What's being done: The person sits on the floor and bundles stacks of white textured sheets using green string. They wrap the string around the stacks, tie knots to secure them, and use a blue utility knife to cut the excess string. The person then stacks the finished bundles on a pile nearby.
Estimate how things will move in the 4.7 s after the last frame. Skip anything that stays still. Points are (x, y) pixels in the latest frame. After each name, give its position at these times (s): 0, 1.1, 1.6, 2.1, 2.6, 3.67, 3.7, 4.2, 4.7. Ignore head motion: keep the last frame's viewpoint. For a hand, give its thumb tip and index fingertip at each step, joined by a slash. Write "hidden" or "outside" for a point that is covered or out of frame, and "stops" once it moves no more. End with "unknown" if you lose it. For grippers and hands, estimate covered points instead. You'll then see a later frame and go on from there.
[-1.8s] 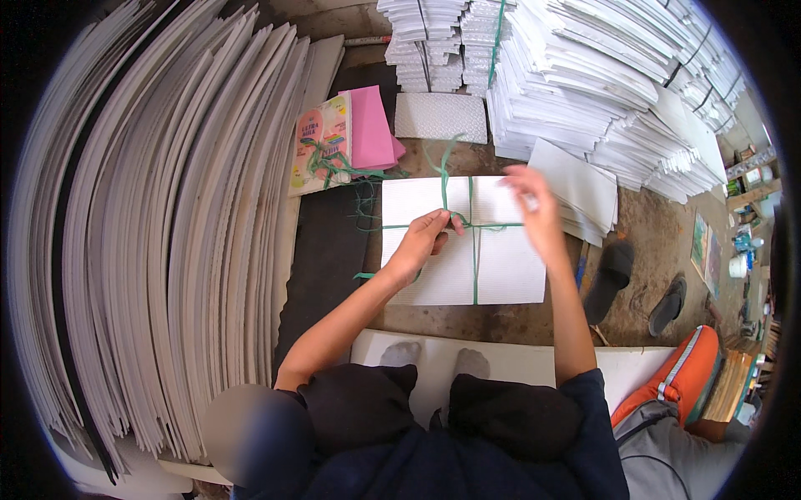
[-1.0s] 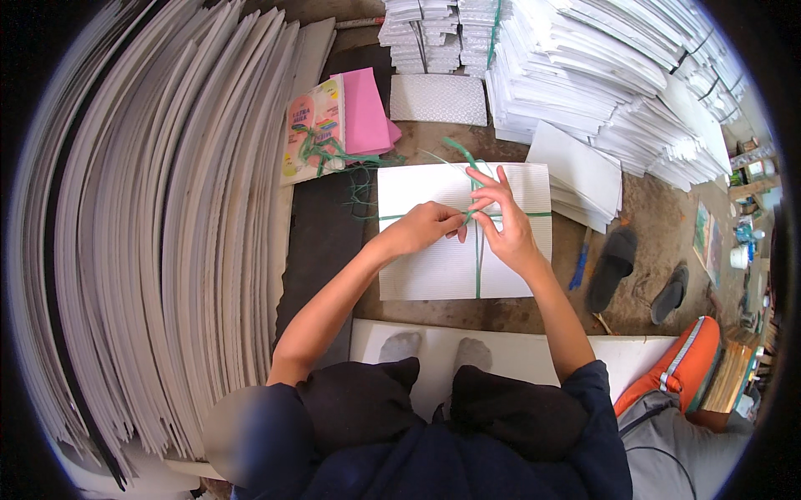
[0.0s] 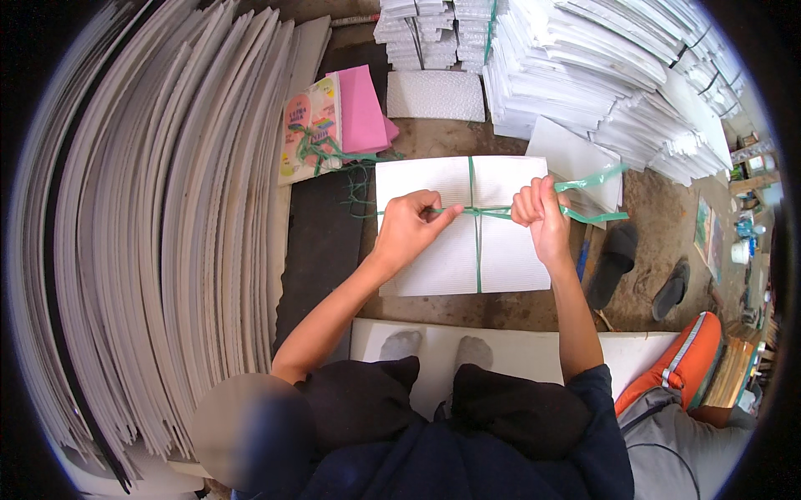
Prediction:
bundle of white sheets tied with green string: (463, 226) (464, 222) (475, 222) (482, 218) (468, 221) (455, 228) stops
blue utility knife: (584, 255) (584, 255) (584, 255) (577, 249) (588, 237) (441, 247) (440, 246) (509, 223) (559, 261)
green string offcuts: hidden hidden hidden hidden hidden (389, 250) (383, 248) (325, 240) (325, 240)
left hand: (452, 206)/(429, 219) (445, 236)/(442, 254) (483, 224)/(484, 238) (471, 223)/(471, 246) (461, 234)/(443, 245) (375, 196)/(373, 206) (367, 197)/(366, 206) (400, 230)/(389, 199) (390, 222)/(367, 197)
right hand: (550, 175)/(545, 213) (559, 231)/(555, 254) (584, 259)/(584, 256) (571, 259)/(585, 254) (580, 240)/(574, 244) (437, 253)/(438, 263) (437, 254)/(437, 264) (513, 219)/(502, 237) (563, 253)/(553, 264)

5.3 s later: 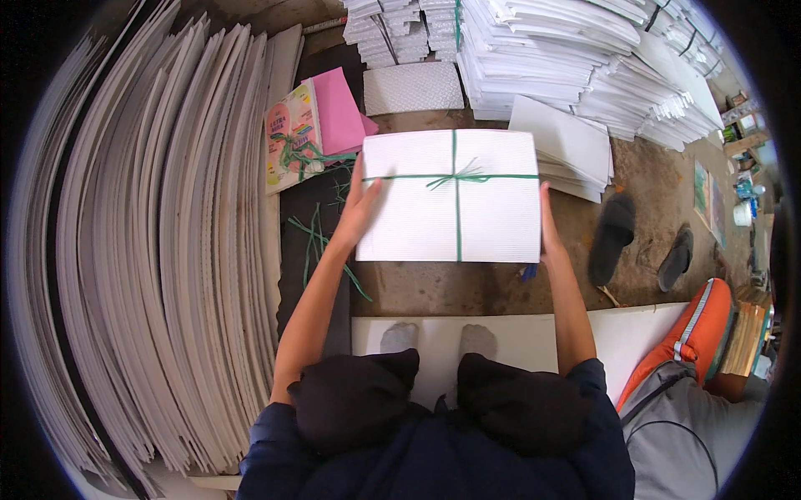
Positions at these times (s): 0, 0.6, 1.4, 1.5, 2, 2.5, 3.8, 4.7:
bundle of white sheets tied with green string: (451, 195) (447, 203) (441, 209) (444, 208) (437, 169) hidden hidden hidden
left hand: (380, 179)/(360, 154) (362, 190)/(378, 184) (397, 184)/(387, 166) (382, 199)/(359, 172) (375, 196)/(355, 172) (67, 142)/(136, 115) unknown
right hand: (544, 185)/(517, 189) (539, 171)/(526, 170) (449, 196)/(448, 184) (449, 193)/(451, 186) (450, 160)/(448, 152) unknown

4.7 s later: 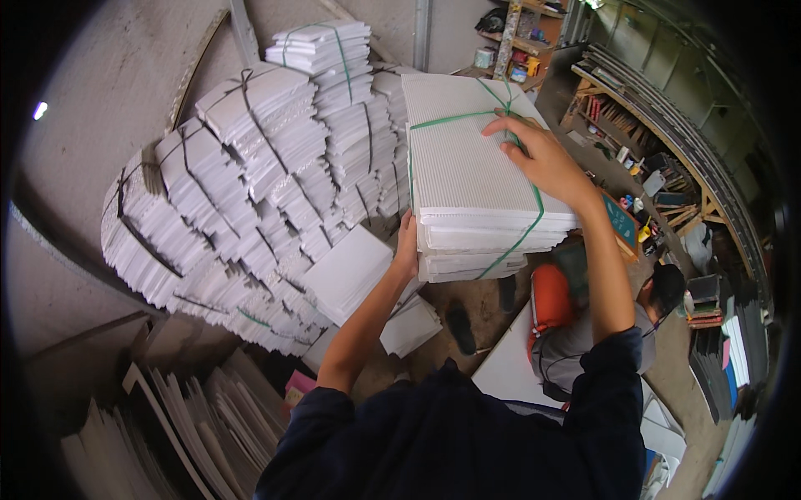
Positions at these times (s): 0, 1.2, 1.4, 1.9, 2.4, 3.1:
bundle of white sheets tied with green string: (482, 177) (418, 44) (394, 50) (388, 47) (374, 50) (386, 42)
left hand: (415, 215)/(420, 211) (384, 81)/(388, 86) (363, 83)/(368, 85) (392, 87)/(359, 100) (377, 75)/(351, 79) (401, 131)/(377, 127)
right hand: (508, 148)/(495, 132) (455, 52)/(443, 58) (427, 46)/(414, 52) (425, 54)/(409, 58) (407, 55)/(392, 61) (450, 79)/(446, 75)

